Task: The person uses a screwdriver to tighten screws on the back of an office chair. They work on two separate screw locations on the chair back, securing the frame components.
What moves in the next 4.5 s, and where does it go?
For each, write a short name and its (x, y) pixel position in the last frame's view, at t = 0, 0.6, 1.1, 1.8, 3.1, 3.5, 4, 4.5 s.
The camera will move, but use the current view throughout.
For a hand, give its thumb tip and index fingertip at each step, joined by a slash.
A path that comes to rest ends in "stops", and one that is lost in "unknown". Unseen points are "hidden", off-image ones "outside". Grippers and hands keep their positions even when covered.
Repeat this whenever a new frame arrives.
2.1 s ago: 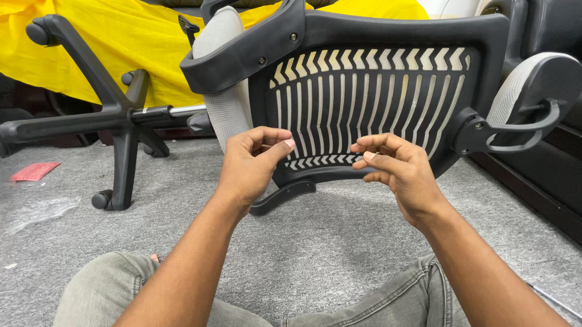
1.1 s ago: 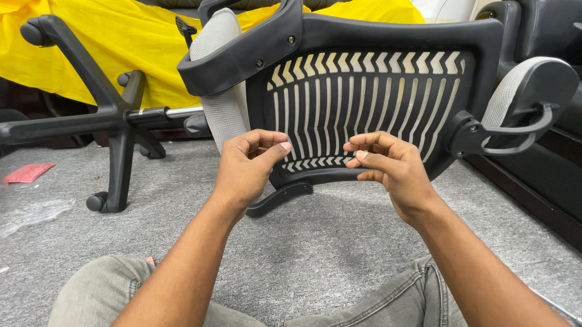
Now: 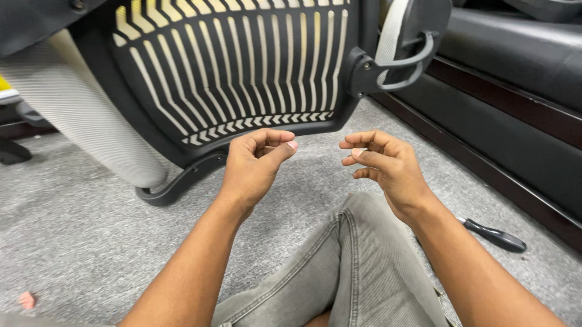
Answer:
screwdriver with thick black handle: hidden (414, 233) (406, 217) (412, 199) (411, 169) (402, 177) (390, 192) (368, 191)
left hand: (294, 145)/(294, 140) (299, 158)/(299, 153) (297, 161)/(297, 157) (295, 164)/(295, 159) (288, 162)/(289, 161) (287, 162)/(288, 160) (284, 163)/(285, 161) (283, 145)/(284, 143)
right hand: (356, 151)/(347, 142) (375, 164)/(371, 157) (396, 220)/(412, 205) (407, 204)/(417, 197) (412, 162)/(407, 164) (402, 171)/(396, 173) (384, 199)/(382, 192) (366, 193)/(358, 197)

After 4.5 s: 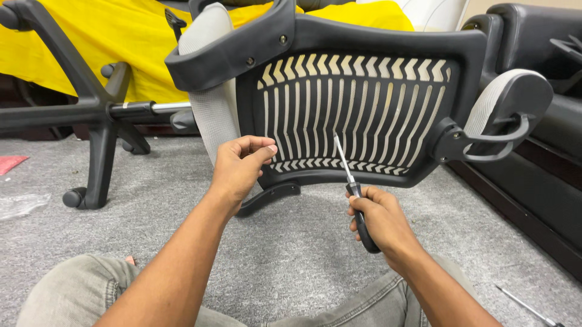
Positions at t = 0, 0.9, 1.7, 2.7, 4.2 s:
screwdriver with thick black handle: (356, 198) (341, 157) (342, 156) (337, 122) (295, 96)
left hand: (273, 149)/(274, 146) (269, 91)/(270, 89) (264, 42)/(265, 39) (274, 57)/(232, 33) (279, 65)/(232, 51)
right hand: (355, 199)/(347, 202) (335, 153)/(327, 167) (334, 165)/(330, 169) (341, 135)/(326, 141) (300, 114)/(289, 120)

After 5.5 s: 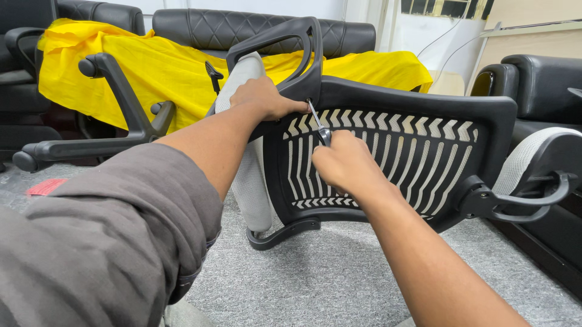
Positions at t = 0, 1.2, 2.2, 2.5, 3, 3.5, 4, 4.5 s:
right hand: (329, 156)/(331, 169) (323, 156)/(320, 158) (326, 155)/(324, 150) (320, 151)/(313, 146) (324, 145)/(318, 150) (330, 148)/(325, 141) (334, 137)/(325, 141) (334, 156)/(338, 140)

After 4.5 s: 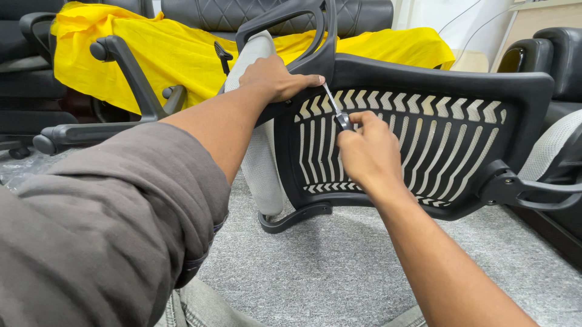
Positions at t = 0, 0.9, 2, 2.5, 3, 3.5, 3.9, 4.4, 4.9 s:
screwdriver with thick black handle: (346, 124) (343, 122) (345, 125) (342, 127) (346, 127) (343, 130) (343, 131) (338, 135) (343, 126)
right hand: (349, 137)/(353, 120) (347, 135)/(341, 145) (335, 132)/(351, 127) (332, 145)/(336, 141) (345, 145)/(347, 146) (348, 145)/(341, 143) (349, 136)/(340, 145) (329, 151)/(332, 152) (339, 132)/(337, 132)

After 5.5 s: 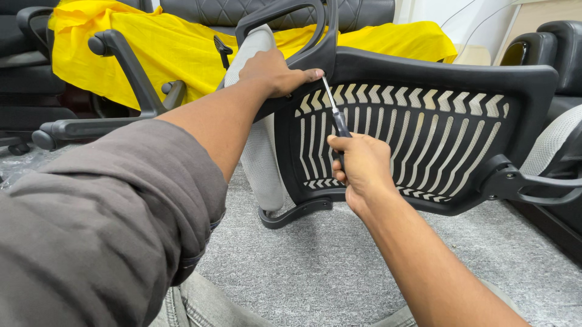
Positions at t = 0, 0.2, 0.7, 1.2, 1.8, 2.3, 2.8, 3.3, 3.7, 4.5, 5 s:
left hand: (321, 76)/(277, 72) (321, 78)/(275, 67) (322, 78)/(275, 67) (323, 75)/(278, 68) (318, 87)/(274, 64) (318, 86)/(275, 69) (321, 86)/(276, 67) (321, 90)/(273, 72) (323, 88)/(276, 74) stops
right hand: (332, 139)/(335, 143) (343, 133)/(337, 137) (349, 121)/(342, 127) (338, 132)/(333, 122) (319, 145)/(336, 126) (308, 146)/(334, 141) (346, 133)/(338, 143) (353, 126)/(343, 133) (350, 112)/(335, 124) (338, 122)/(328, 133) (347, 121)/(327, 128)

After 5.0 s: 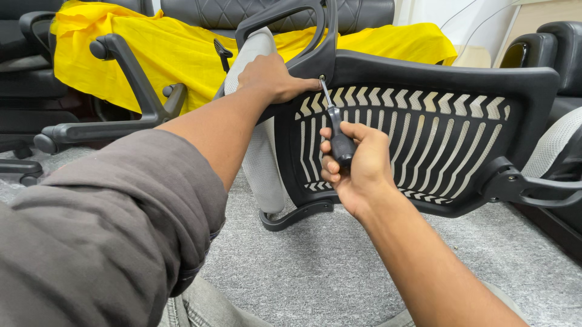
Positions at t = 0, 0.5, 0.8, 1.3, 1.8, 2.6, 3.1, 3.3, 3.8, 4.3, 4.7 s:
right hand: (347, 125)/(327, 132) (334, 130)/(334, 135) (347, 131)/(332, 133) (362, 118)/(340, 128) (355, 131)/(332, 131) (345, 130)/(327, 141) (327, 127)/(322, 135) (348, 115)/(333, 123) (320, 135)/(326, 144) (328, 130)/(331, 126) (334, 138)/(336, 133)

